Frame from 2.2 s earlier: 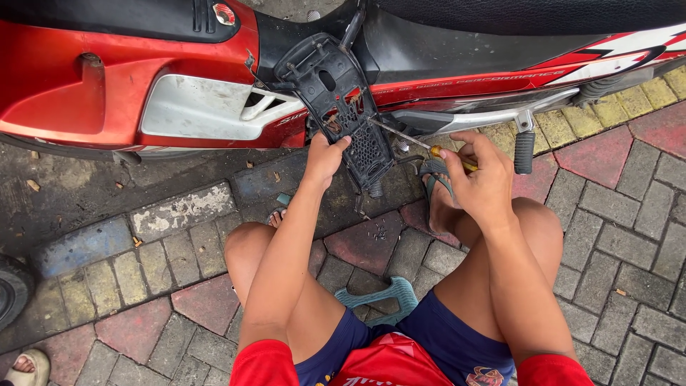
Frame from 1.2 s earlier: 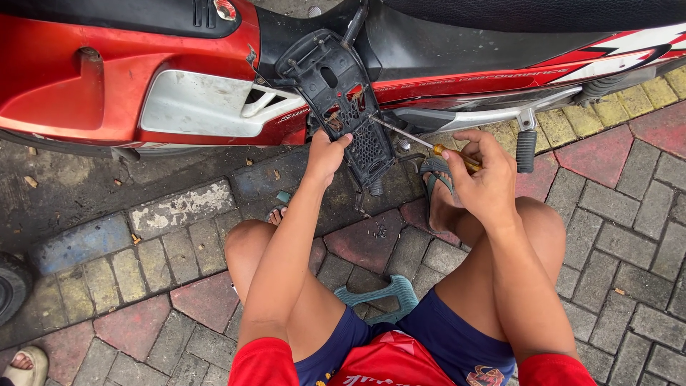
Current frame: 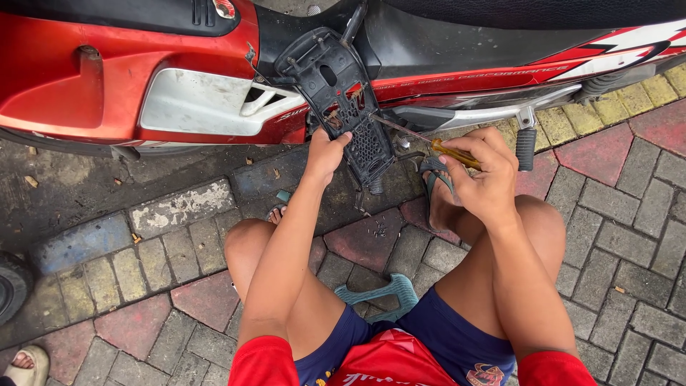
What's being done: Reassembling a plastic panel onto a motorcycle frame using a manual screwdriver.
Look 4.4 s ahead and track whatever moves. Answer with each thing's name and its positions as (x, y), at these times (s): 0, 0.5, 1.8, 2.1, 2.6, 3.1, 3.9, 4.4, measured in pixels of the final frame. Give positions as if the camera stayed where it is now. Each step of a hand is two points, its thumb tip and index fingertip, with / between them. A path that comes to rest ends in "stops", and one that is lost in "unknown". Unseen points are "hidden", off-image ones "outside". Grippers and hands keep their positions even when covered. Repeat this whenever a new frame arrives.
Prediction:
left hand: (348, 133)/(344, 125) (347, 134)/(342, 123) (348, 132)/(344, 124) (347, 134)/(343, 124) (348, 133)/(343, 124) (348, 133)/(343, 125) (370, 123)/(369, 115) (361, 112)/(370, 108)
right hand: (444, 150)/(444, 143) (461, 147)/(457, 135) (455, 146)/(461, 138) (455, 146)/(455, 139) (451, 150)/(455, 139) (451, 148)/(453, 138) (470, 147)/(456, 135) (453, 157)/(448, 146)

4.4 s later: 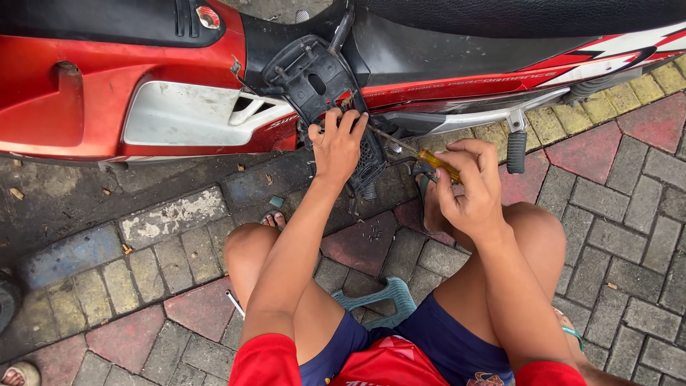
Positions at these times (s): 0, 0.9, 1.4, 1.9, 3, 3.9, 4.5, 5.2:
yellow-handled screwdriver: (417, 153) (424, 147) (425, 146) (426, 143) (424, 141) (427, 143) (427, 145) (422, 148)
right hand: (442, 165)/(437, 155) (451, 159)/(450, 143) (455, 153)/(458, 131) (451, 155)/(449, 138) (445, 153)/(456, 129) (455, 153)/(448, 137) (452, 155)/(449, 142) (447, 159)/(451, 144)

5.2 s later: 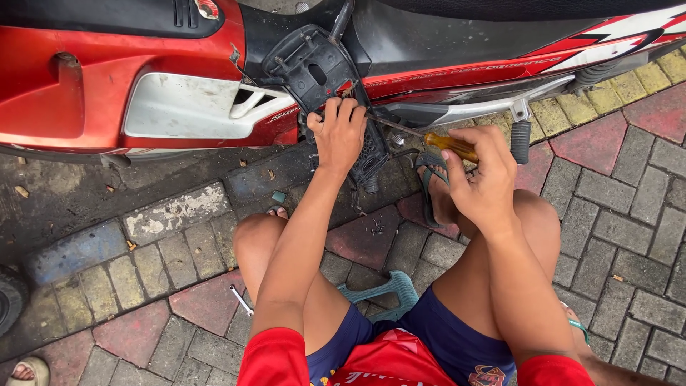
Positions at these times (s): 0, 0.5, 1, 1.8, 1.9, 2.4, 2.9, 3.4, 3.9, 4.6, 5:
black plastic panel with brackets: (332, 95) (332, 96) (333, 96) (333, 96) (333, 97) (333, 98) (333, 98) (332, 97) (333, 98) (333, 101) (336, 118)
yellow-handled screwdriver: (422, 136) (425, 136) (430, 137) (430, 140) (430, 141) (429, 144) (429, 142) (427, 151) (422, 158) (440, 167) (475, 162)
left hand: (361, 113)/(360, 111) (362, 113)/(363, 110) (362, 111)/(362, 110) (363, 112)/(363, 111) (363, 112)/(363, 112) (364, 110)/(362, 111) (363, 111)/(364, 112) (362, 109)/(362, 111) (363, 108)/(363, 112) (371, 125)/(373, 124) (334, 146)/(331, 142)
right hand: (447, 147)/(451, 131) (454, 143)/(453, 127) (455, 142)/(461, 124) (451, 150)/(454, 137) (450, 153)/(453, 139) (455, 152)/(454, 141) (445, 155)/(450, 138) (444, 167)/(444, 148) (434, 170)/(437, 155) (460, 180)/(458, 165) (506, 177)/(498, 163)

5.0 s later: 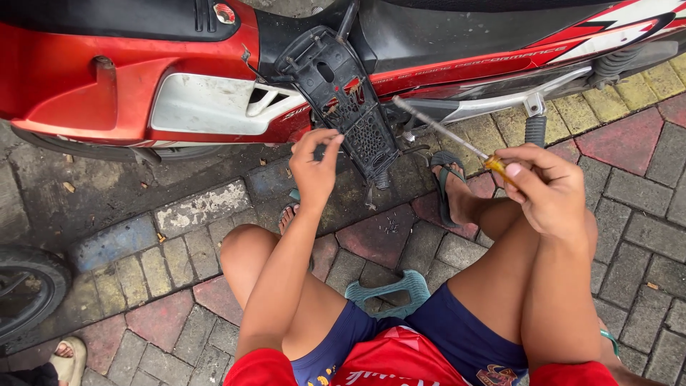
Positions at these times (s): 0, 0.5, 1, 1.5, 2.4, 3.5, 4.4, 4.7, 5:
yellow-handled screwdriver: (477, 152) (466, 142) (454, 147) (434, 238) (425, 231) (424, 230) (422, 222) (440, 206) (476, 174)
small metal screw: hidden (303, 175) (342, 205) (369, 238) (380, 239) (379, 236) hidden hidden hidden
left hand: (341, 139)/(337, 135) (297, 169)/(298, 166) (339, 200)/(339, 199) (371, 234)/(370, 230) (381, 240)/(386, 235) (378, 231)/(379, 229) (349, 212)/(346, 203) (305, 168)/(310, 161) (269, 155)/(290, 168)
right hand: (508, 166)/(501, 152) (497, 159)/(485, 149) (479, 162)/(474, 153) (446, 245)/(439, 237) (428, 235)/(440, 235) (428, 238)/(439, 235) (425, 232)/(430, 219) (449, 219)/(445, 206) (516, 190)/(514, 166)

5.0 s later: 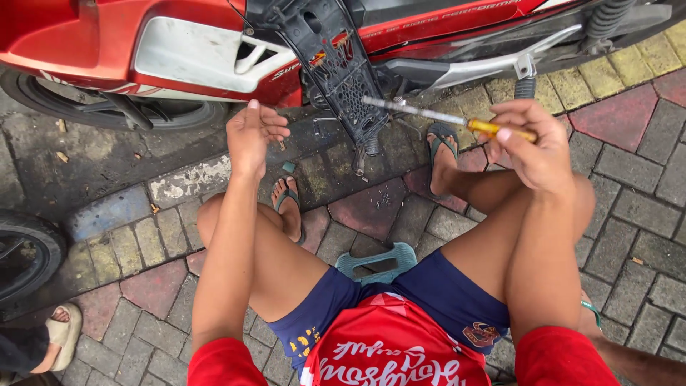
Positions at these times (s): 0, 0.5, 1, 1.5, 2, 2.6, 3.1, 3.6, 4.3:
black plastic panel with brackets: (337, 62) (337, 62) (327, 46) (327, 49) (327, 54) (303, 64) (283, 65) (297, 61) (352, 69)
yellow-handled screwdriver: (459, 120) (439, 50) (385, 11) (394, 26) (417, 35) (399, 69) (436, 46) (458, 51) (479, 57)
left hand: (254, 101)/(275, 116) (288, 91)/(292, 86) (292, 53)/(297, 53) (311, 55)/(311, 45) (308, 59)/(303, 40) (292, 67)/(295, 56) (276, 71)/(280, 63) (293, 75)/(300, 65) (350, 95)/(357, 82)
right hand: (497, 134)/(496, 110) (488, 23)/(472, 36) outside/(405, 4) (427, 13)/(417, 17) (451, 20)/(442, 22) (439, 83)/(434, 70) (489, 47)/(479, 45) (516, 51)/(501, 50) (542, 56)/(523, 56)

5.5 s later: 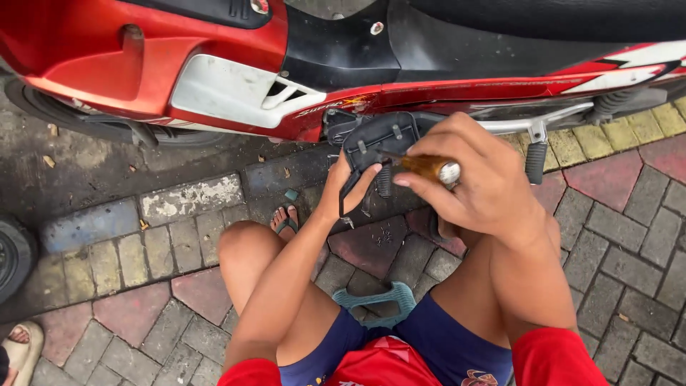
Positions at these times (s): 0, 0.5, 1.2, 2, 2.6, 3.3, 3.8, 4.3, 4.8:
yellow-handled screwdriver: (413, 163) (487, 147) (468, 157) (464, 157) (461, 160) (464, 158) (462, 158) (456, 157) (448, 166)
left hand: (377, 166)/(367, 139) (378, 171)/(369, 141) (378, 172)/(373, 149) (378, 173)/(373, 149) (377, 172)/(374, 151) (378, 171)/(375, 153) (377, 172)/(372, 152) (378, 174)/(370, 151) (378, 170)/(378, 150)
right hand: (396, 180)/(416, 150) (476, 147)/(504, 133) (455, 168)/(481, 146) (453, 166)/(477, 144) (450, 171)/(473, 150) (455, 168)/(479, 146) (452, 169)/(475, 148) (447, 165)/(474, 142) (450, 173)/(448, 157)

